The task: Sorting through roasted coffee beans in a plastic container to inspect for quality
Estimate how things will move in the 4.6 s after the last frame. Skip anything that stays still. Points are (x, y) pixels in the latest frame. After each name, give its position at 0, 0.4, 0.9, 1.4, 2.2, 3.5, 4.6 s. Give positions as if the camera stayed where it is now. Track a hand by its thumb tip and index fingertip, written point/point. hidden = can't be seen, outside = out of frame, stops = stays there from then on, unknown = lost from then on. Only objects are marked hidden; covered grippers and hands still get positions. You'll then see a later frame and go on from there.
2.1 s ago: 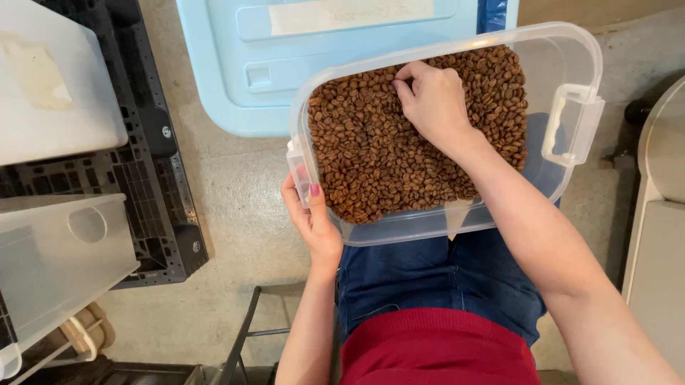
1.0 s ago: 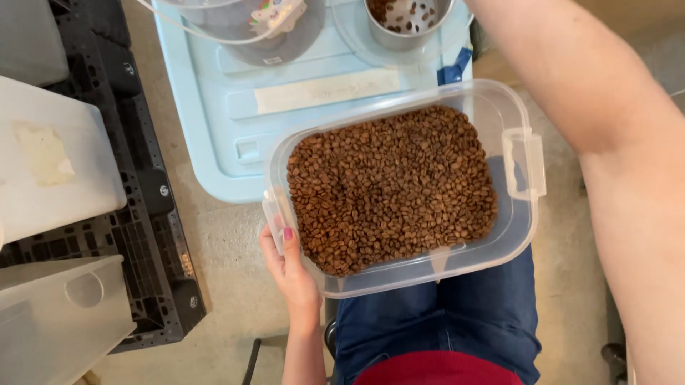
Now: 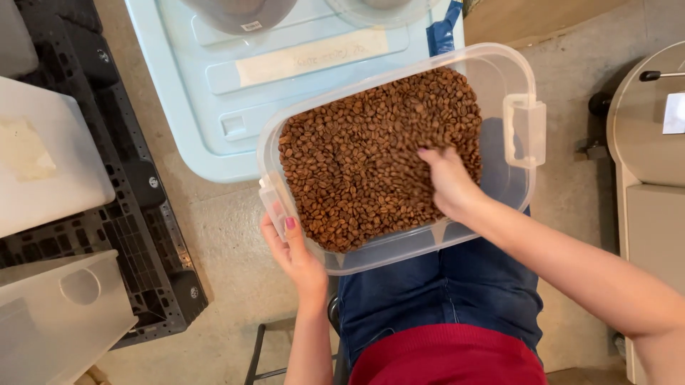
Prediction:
right hand: (409, 144)/(438, 141) (341, 169)/(336, 134) (415, 199)/(406, 194) (450, 149)/(440, 144) (411, 134)/(402, 125) (365, 191)/(355, 183) (400, 157)/(394, 158)

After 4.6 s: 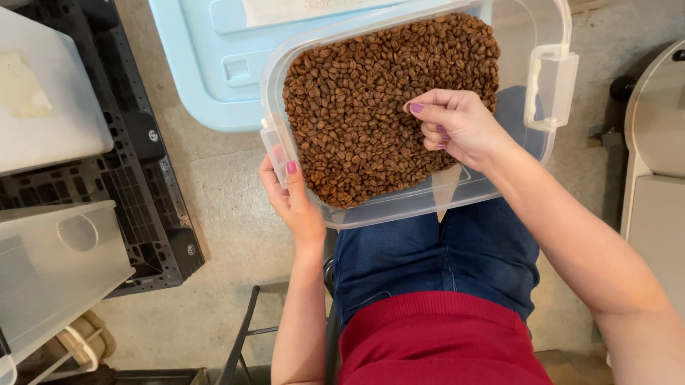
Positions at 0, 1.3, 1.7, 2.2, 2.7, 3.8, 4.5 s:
right hand: (415, 109)/(408, 110) (418, 136)/(403, 150) (407, 144)/(394, 146) (395, 137)/(379, 135) (421, 134)/(413, 118) (399, 125)/(395, 122) (437, 101)/(421, 101)

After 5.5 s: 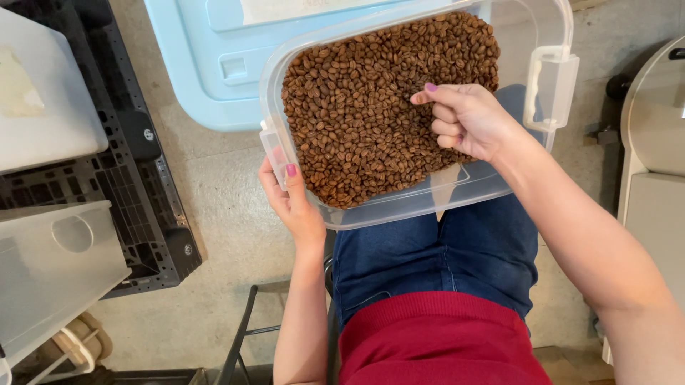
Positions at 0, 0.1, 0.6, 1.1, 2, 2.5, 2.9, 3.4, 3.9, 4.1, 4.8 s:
right hand: (429, 88)/(417, 100) (431, 93)/(416, 104) (444, 111)/(435, 112) (455, 123)/(437, 128) (450, 167)/(440, 165) (450, 154)/(441, 166) (401, 191)/(378, 192) (445, 157)/(433, 143) (392, 185)/(380, 181) (378, 189)/(366, 183) (383, 179)/(380, 177)

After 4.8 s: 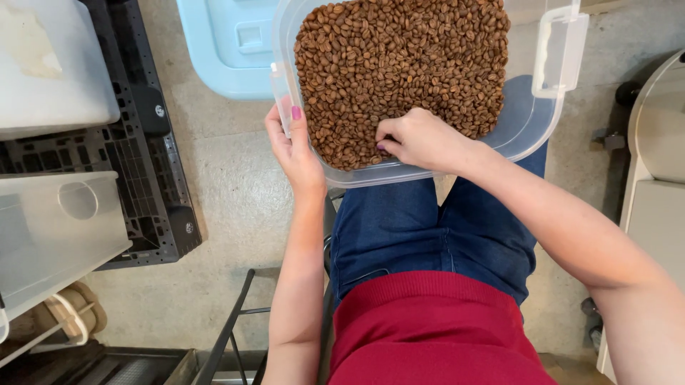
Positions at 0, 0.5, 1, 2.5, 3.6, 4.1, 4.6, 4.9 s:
left hand: (298, 109)/(294, 101) (299, 108)/(294, 101) (297, 105)/(294, 97) (354, 51)/(321, 21) (329, 40)/(312, 36) stops
right hand: (386, 147)/(383, 145) (425, 125)/(421, 119) (354, 111)/(340, 110) (478, 91)/(477, 74) (412, 100)/(408, 102) (404, 110)/(393, 108) (405, 112)/(397, 109) (431, 88)/(424, 98)

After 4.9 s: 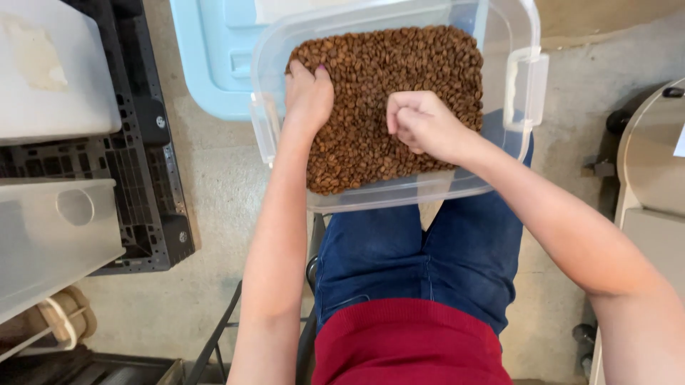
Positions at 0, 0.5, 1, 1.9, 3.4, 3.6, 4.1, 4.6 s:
left hand: (318, 69)/(301, 65) (322, 74)/(303, 73) (338, 62)/(330, 84) (372, 70)/(391, 84) (376, 70)/(394, 85) (370, 74)/(387, 87) (377, 72)/(389, 83) (379, 73)/(391, 84)
right hand: (405, 121)/(397, 131) outside outside (470, 85)/(458, 74) (455, 93)/(431, 92) (427, 96)/(410, 91) (397, 106)/(384, 93) (396, 100)/(388, 98)

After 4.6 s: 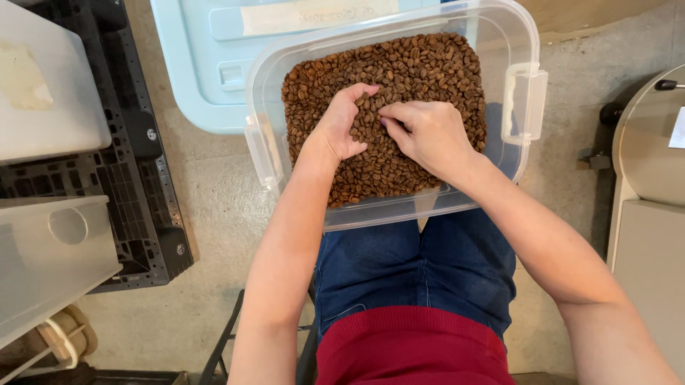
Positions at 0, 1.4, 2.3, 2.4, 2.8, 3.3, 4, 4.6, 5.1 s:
left hand: (372, 88)/(385, 98) (367, 86)/(381, 94) (366, 92)/(379, 98) (363, 96)/(376, 100) (357, 103)/(380, 99) (356, 101)/(385, 98) (366, 89)/(385, 87) (361, 95)/(379, 92) (355, 100)/(385, 93)
right hand: (392, 116)/(382, 114) (403, 132)/(388, 128) (421, 142)/(411, 156) (441, 134)/(423, 149) (423, 97)/(421, 87) (417, 93)/(417, 91) (411, 103)/(396, 101) (403, 106)/(393, 104) (430, 80)/(422, 88)

